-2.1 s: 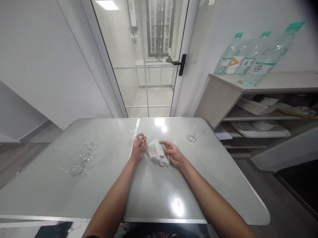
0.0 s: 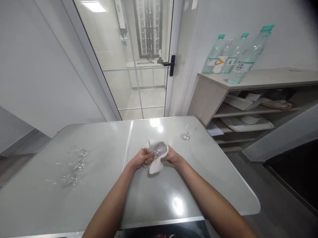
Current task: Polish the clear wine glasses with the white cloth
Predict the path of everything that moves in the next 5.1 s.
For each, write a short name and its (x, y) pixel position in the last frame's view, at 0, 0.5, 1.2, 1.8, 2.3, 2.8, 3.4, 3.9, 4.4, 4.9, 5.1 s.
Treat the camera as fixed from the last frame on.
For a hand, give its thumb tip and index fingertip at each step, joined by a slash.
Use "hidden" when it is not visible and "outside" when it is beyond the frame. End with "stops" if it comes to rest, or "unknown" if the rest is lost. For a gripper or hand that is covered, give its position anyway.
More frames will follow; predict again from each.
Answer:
white cloth: (157, 159) (161, 140) (161, 143) (158, 148) (158, 146) (156, 147) (162, 144) (159, 146) (158, 143) (155, 155) (154, 155)
clear wine glass: (156, 151) (157, 144) (156, 145) (153, 148) (153, 146) (151, 147) (154, 144) (153, 143) (155, 141) (153, 150) (152, 149)
left hand: (154, 152)/(152, 158) (153, 148)/(154, 150) (153, 150)/(153, 150) (143, 141)/(142, 146) (143, 141)/(142, 146) (143, 142)/(140, 148) (143, 142)/(141, 148) (145, 141)/(144, 147) (154, 144)/(156, 147) (146, 146)/(151, 138) (148, 146)/(150, 139)
right hand: (159, 160)/(156, 150) (163, 142)/(165, 133) (159, 148)/(159, 136) (156, 154)/(156, 138) (157, 150)/(157, 138) (155, 153)/(153, 140) (167, 139)/(164, 138) (164, 141)/(157, 140) (161, 143)/(158, 140) (157, 149)/(155, 152) (153, 151)/(154, 151)

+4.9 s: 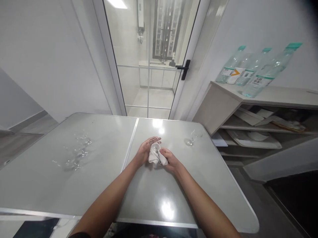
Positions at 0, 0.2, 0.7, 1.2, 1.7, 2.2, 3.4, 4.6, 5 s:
white cloth: (157, 155) (156, 154) (155, 155) (168, 145) (165, 151) (155, 152) (173, 149) (164, 155) (164, 155)
clear wine glass: (156, 149) (154, 148) (152, 147) (152, 142) (157, 149) (153, 144) (179, 137) stops
left hand: (150, 145)/(156, 138) (152, 145)/(155, 138) (149, 142)/(153, 137) (147, 143)/(148, 134) (157, 155)/(156, 141) (151, 146)/(148, 135) (150, 140)/(149, 136) (94, 137)/(102, 136) (86, 141)/(93, 142)
right hand: (160, 149)/(157, 152) (156, 151)/(156, 151) (156, 150)/(156, 153) (171, 141)/(169, 141) (163, 146)/(165, 146) (161, 159)/(155, 149) (176, 152)/(177, 141) (164, 156)/(161, 156) (164, 156)/(161, 155)

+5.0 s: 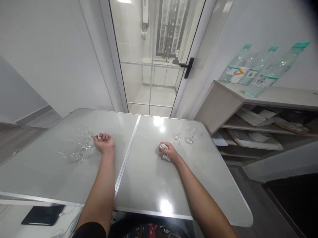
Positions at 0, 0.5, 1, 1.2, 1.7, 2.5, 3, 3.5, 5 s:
white cloth: (164, 151) (164, 152) (164, 151) (164, 151) (162, 147) (162, 138) (158, 143) hidden (159, 146)
clear wine glass: (89, 134) (89, 134) (96, 134) (101, 129) (129, 129) (152, 136) (153, 139) stops
left hand: (90, 135)/(96, 136) (97, 131)/(89, 129) (89, 133)/(93, 127) (95, 129)/(98, 126) (128, 130)/(127, 124) (150, 141)/(149, 133) (155, 147)/(157, 137) (151, 141)/(152, 135) (152, 143)/(152, 135)
right hand: (164, 153)/(162, 152) (163, 153)/(161, 151) (162, 152)/(161, 151) (162, 153)/(160, 151) (164, 144)/(161, 138) (167, 139)/(169, 139) (158, 147)/(161, 133) unknown

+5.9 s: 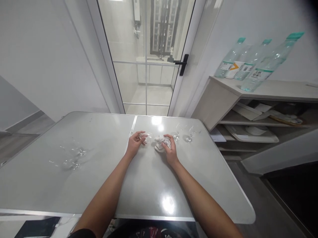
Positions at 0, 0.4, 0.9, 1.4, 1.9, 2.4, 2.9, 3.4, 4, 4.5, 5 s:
white cloth: (162, 143) (157, 146) (166, 143) (164, 145) (159, 149) (158, 146) (159, 140) (162, 148) (161, 150) (156, 153) (158, 157)
clear wine glass: (146, 139) (151, 141) (163, 134) (160, 141) (156, 145) (155, 137) (157, 139) (158, 147) (159, 140) (157, 142) (159, 139)
left hand: (146, 138)/(145, 133) (152, 146)/(151, 137) (149, 142)/(150, 137) (151, 143)/(149, 143) (152, 149)/(150, 152) (149, 141)/(147, 144) (150, 144)/(147, 147) (153, 149)/(149, 150) (154, 147)/(152, 152) (154, 148)/(155, 150) (152, 146)/(155, 138)
right hand: (162, 144)/(163, 137) (156, 148)/(159, 137) (170, 139)/(174, 133) (169, 140)/(171, 133) (173, 138)/(162, 134) (170, 138)/(163, 132) (157, 149)/(153, 139) (165, 140)/(160, 141) (168, 141)/(166, 130) (158, 148)/(158, 134) (158, 145)/(156, 139)

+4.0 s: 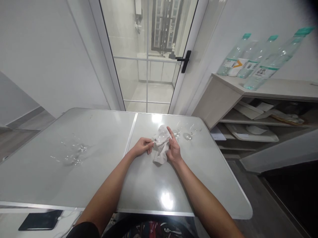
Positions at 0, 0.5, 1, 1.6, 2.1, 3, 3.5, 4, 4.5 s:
white cloth: (161, 147) (157, 150) (158, 154) (157, 159) (157, 157) (159, 159) stops
clear wine glass: (160, 137) (158, 139) (159, 136) (150, 144) stops
left hand: (154, 144)/(152, 149) (155, 145)/(156, 147) (153, 143)/(156, 135) (147, 138)/(153, 133) stops
right hand: (169, 138)/(167, 128) (158, 145)/(159, 131) (158, 142)/(157, 137) (156, 152)/(149, 143) (156, 147)/(156, 146) (154, 146)/(156, 147) stops

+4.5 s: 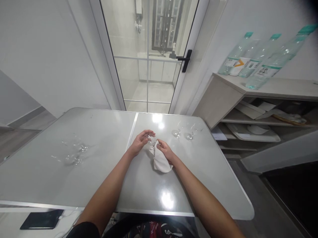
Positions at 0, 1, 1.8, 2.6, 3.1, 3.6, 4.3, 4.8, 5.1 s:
white cloth: (160, 159) (160, 159) (158, 145) (156, 151) (154, 160) (150, 164) (153, 168) (173, 165) (184, 163)
clear wine glass: (151, 142) (151, 142) (144, 133) (150, 138) (149, 139) (149, 140) (159, 141) (184, 141) (199, 141)
left hand: (148, 139)/(152, 132) (148, 139)/(152, 132) (137, 137)/(137, 126) (147, 145)/(145, 133) (147, 142)/(145, 130) (148, 144)/(147, 131) (136, 134)/(147, 125) (138, 131)/(150, 132) (140, 131)/(151, 135)
right hand: (156, 145)/(156, 146) (155, 146)/(156, 146) (167, 136)/(165, 136) (162, 140)/(163, 139) (158, 153)/(150, 148) (154, 161)/(150, 146) (159, 162)/(158, 146) unknown

